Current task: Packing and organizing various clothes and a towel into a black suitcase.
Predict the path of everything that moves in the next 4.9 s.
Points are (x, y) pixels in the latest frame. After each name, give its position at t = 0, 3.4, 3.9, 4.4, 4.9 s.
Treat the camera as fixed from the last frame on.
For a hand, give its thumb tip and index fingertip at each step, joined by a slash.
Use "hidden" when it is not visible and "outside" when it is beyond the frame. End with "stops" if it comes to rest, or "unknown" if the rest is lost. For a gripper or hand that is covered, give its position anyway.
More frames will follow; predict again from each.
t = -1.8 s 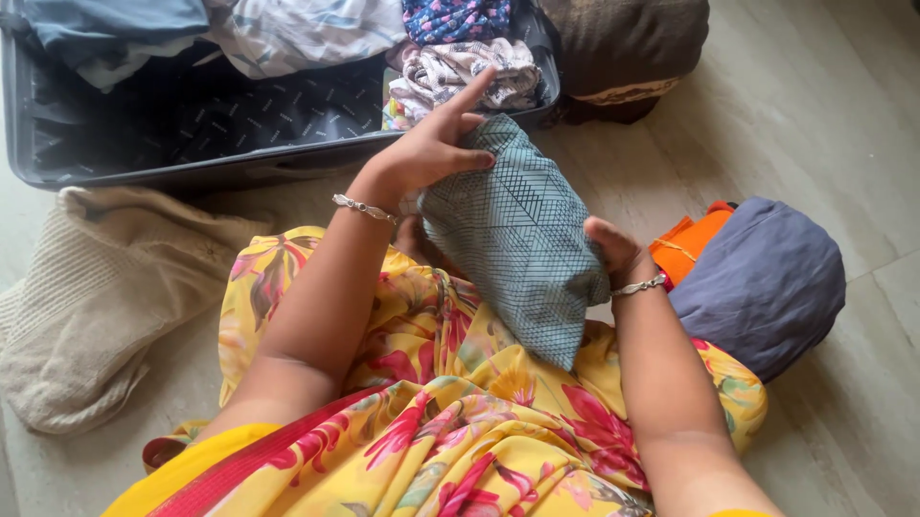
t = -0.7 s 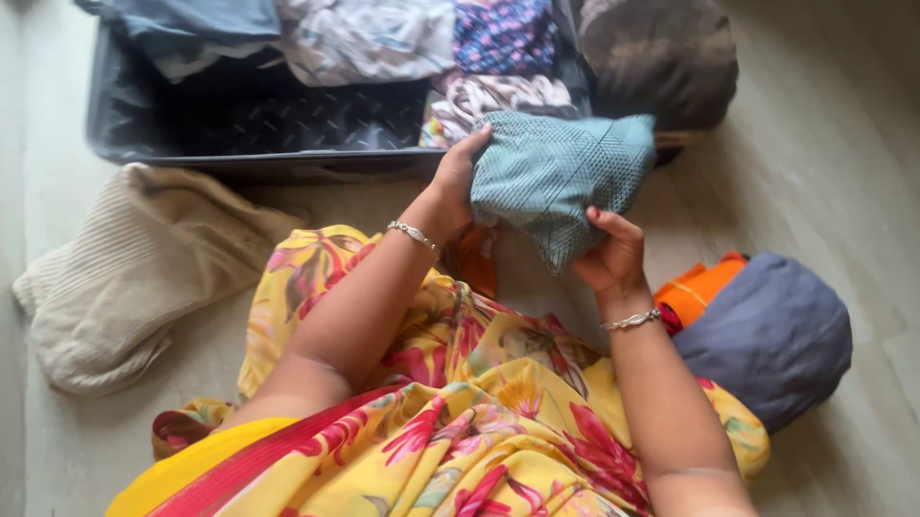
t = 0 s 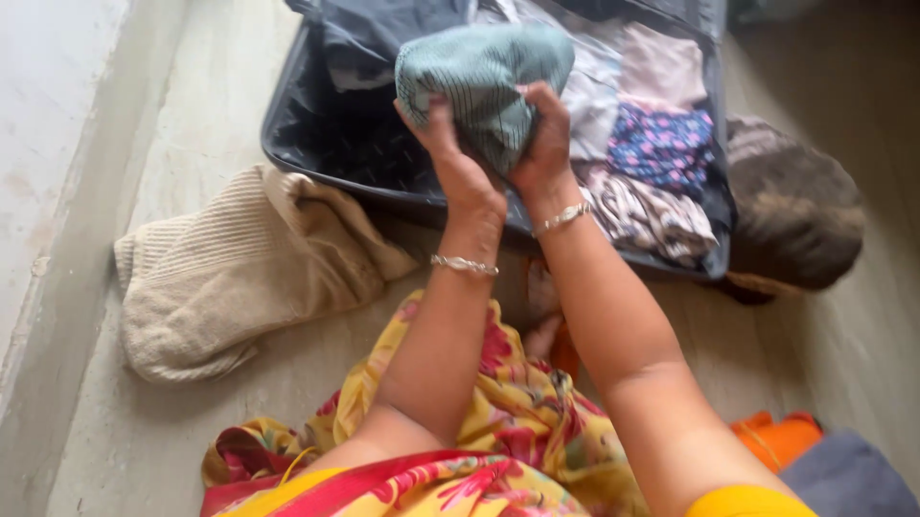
teal checked folded garment: (483, 83) hidden (425, 65) (435, 45) (435, 45)
left hand: (441, 107)/(411, 95) (462, 120)/(471, 90) (458, 134)/(476, 101) (546, 189)/(620, 175) (729, 328)/(722, 351)

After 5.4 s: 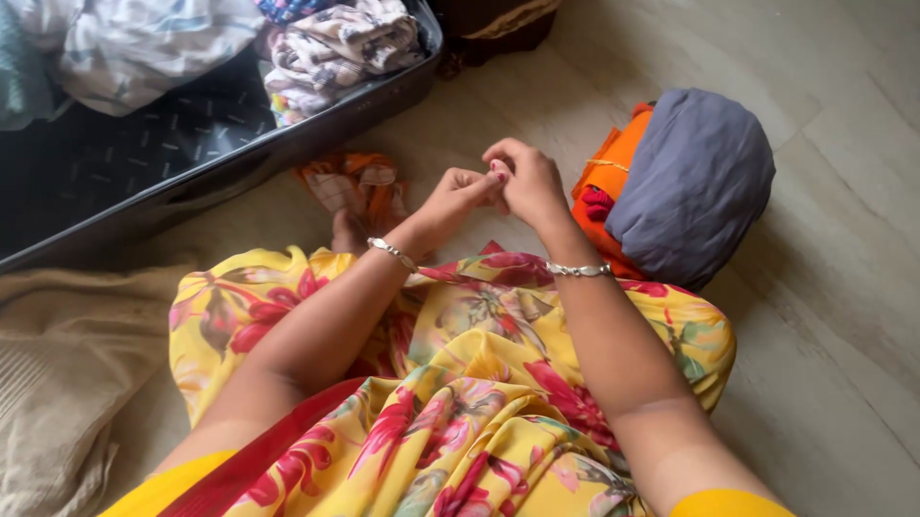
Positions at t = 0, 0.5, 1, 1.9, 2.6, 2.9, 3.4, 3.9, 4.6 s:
gray-blue folded garment: (693, 184) (693, 184) (705, 182) (384, 125) (226, 85) (221, 91) (235, 89) (225, 97) (239, 87)
left hand: (497, 178)/(509, 201) (656, 159)/(664, 177) (682, 196)/(639, 174) (323, 90)/(325, 72) (154, 92)/(179, 88) (163, 95)/(164, 87) (258, 139)/(268, 106) (288, 135)/(297, 118) (356, 82)/(361, 68)
right hand: (497, 161)/(495, 156) (667, 162)/(664, 149) (694, 157)/(712, 148) (413, 115)/(391, 116) (270, 109)/(266, 118) (257, 88)/(223, 31) (285, 133)/(244, 81) (278, 110)/(277, 88) (360, 57)/(356, 54)

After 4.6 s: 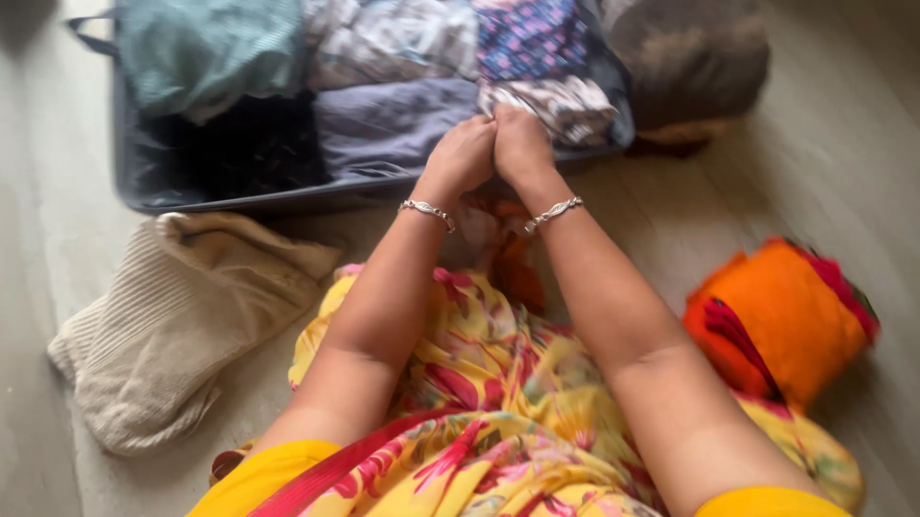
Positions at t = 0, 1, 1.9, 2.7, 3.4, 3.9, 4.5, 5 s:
orange and red clothes bundle: (779, 322) (786, 330) (744, 284) (545, 279) (403, 97) (371, 89) (405, 96) (397, 112)
left hand: (491, 152)/(498, 141) (711, 293)/(691, 250) (690, 256)/(707, 250) (523, 262)/(542, 243) (440, 128)/(449, 112) (417, 164)/(410, 157) (446, 174)/(441, 172) (384, 83)/(371, 48)
right hand: (499, 129)/(496, 125) (721, 285)/(739, 283) (656, 261)/(709, 225) (543, 244)/(601, 159) (430, 131)/(397, 91) (425, 132)/(392, 114) (438, 136)/(413, 119) (412, 70)/(415, 50)

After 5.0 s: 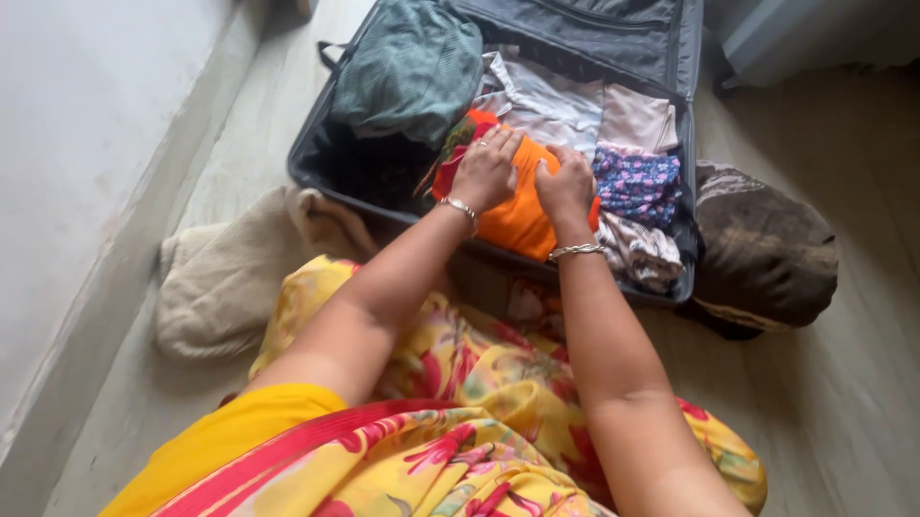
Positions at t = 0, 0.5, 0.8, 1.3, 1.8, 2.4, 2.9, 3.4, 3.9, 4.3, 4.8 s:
orange and red clothes bundle: (515, 190) (522, 159) (516, 172) (515, 156) (509, 163) (524, 155) (513, 134) (519, 149) stops
beige waffle towel: (237, 273) (237, 273) (237, 273) (237, 273) (237, 273) (237, 273) (237, 273) (237, 273) (262, 232) (280, 152) (486, 184)
left hand: (511, 165)/(514, 138) (511, 128)/(487, 119) (512, 134)/(488, 132) (515, 139)/(513, 118) (515, 136)/(498, 126) (507, 154)/(484, 123) (487, 158)/(481, 151) (369, 164)/(380, 151) (335, 172)/(314, 166) (313, 103)/(317, 60) (544, 76)/(539, 2)
right hand: (537, 166)/(544, 153) (518, 135)/(531, 119) (517, 136)/(534, 133) (511, 164)/(541, 134) (507, 175)/(535, 139) (482, 216)/(500, 149) (479, 185)/(498, 142) (376, 172)/(373, 143) (351, 204)/(360, 157) (344, 169)/(370, 92) (535, 82)/(524, 76)

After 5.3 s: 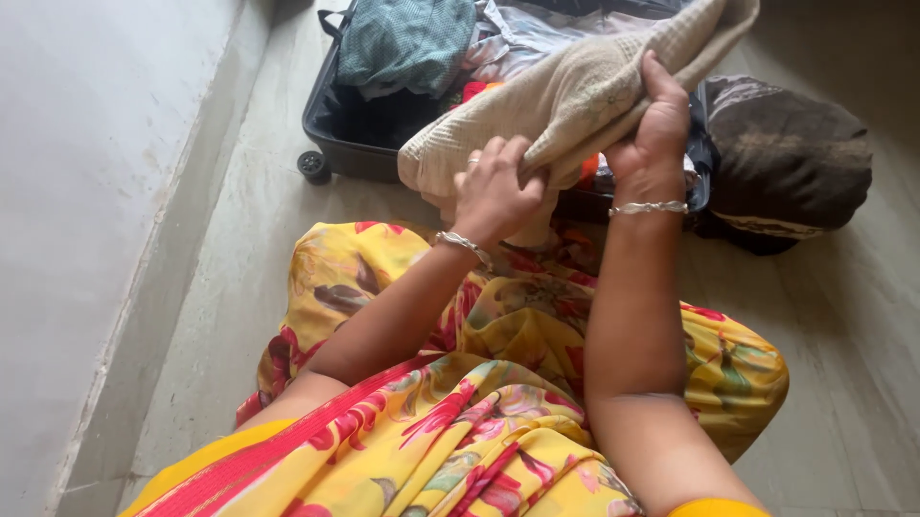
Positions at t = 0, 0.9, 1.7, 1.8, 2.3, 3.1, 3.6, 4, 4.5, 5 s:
beige waffle towel: (561, 115) (644, 108) (652, 109) (631, 144) (575, 148) (614, 138) (578, 138) (549, 130) (524, 133) (567, 134)
left hand: (543, 181)/(533, 145) (556, 62)/(563, 50) (413, 32)/(443, 55) (407, 60)/(430, 90) (499, 164)/(474, 113) (534, 159)/(549, 136) (524, 192)/(504, 140) (575, 189)/(570, 155) (618, 171)/(591, 131) (612, 208)/(615, 134)
right hand: (653, 54)/(634, 48) (676, 166)/(664, 140) (803, 149)/(752, 121) (815, 147)/(759, 118) (676, 181)/(682, 174) (815, 154)/(826, 139) (717, 215)/(739, 197) (626, 181)/(653, 143) (614, 258)/(624, 234) (656, 216)/(673, 220)

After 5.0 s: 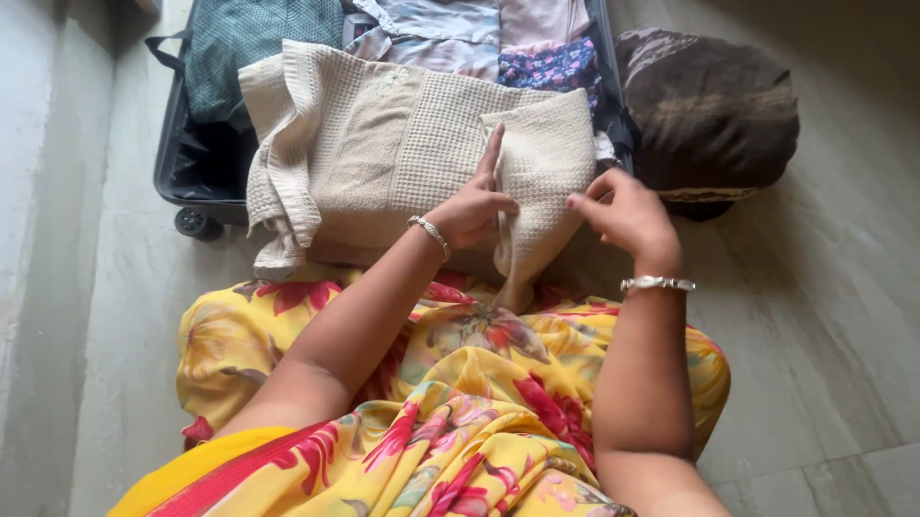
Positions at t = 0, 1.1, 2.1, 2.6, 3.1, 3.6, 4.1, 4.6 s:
beige waffle towel: (424, 161) (433, 163) (442, 185) (453, 174) (453, 169) (413, 199) (467, 169) (499, 213)
left hand: (514, 208)/(505, 123) (509, 231)/(527, 193) (428, 133)/(487, 140) (466, 140)/(467, 96) (443, 200)/(443, 155) (383, 156)/(436, 157) (438, 156)/(463, 134) (446, 165)/(451, 123)
right hand: (559, 210)/(580, 207) (560, 197)/(599, 174) (484, 182)/(474, 144) (530, 176)/(551, 172) (528, 165)/(542, 148) (436, 198)/(407, 166) (579, 159)/(509, 141) (640, 167)/(567, 130)

